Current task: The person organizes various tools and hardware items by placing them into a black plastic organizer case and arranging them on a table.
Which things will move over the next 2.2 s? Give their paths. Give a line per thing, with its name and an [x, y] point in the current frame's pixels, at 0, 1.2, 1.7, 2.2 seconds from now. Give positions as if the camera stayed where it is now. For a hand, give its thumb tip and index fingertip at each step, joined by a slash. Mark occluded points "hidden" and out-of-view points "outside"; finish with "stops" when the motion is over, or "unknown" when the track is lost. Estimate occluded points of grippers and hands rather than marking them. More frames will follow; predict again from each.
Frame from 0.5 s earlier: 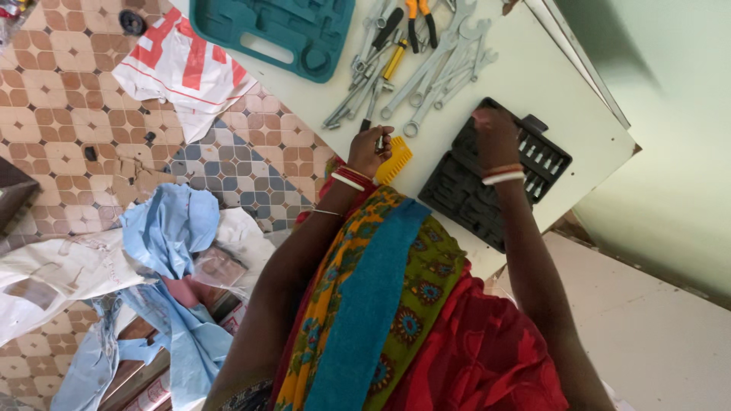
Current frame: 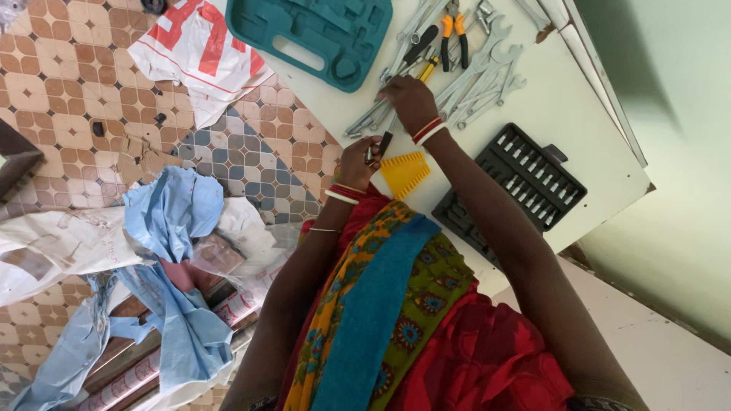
small silver socket: hidden [424, 118] [498, 151] [587, 190]
handful of small metal socket bits: [370, 153] [341, 154] hidden hidden
left hand: [370, 138]/[380, 141] [335, 138]/[343, 144] [353, 139]/[360, 139] [368, 134]/[373, 136]
right hand: [391, 100]/[384, 98] [418, 126]/[411, 114] [493, 156]/[497, 139] [580, 190]/[598, 179]

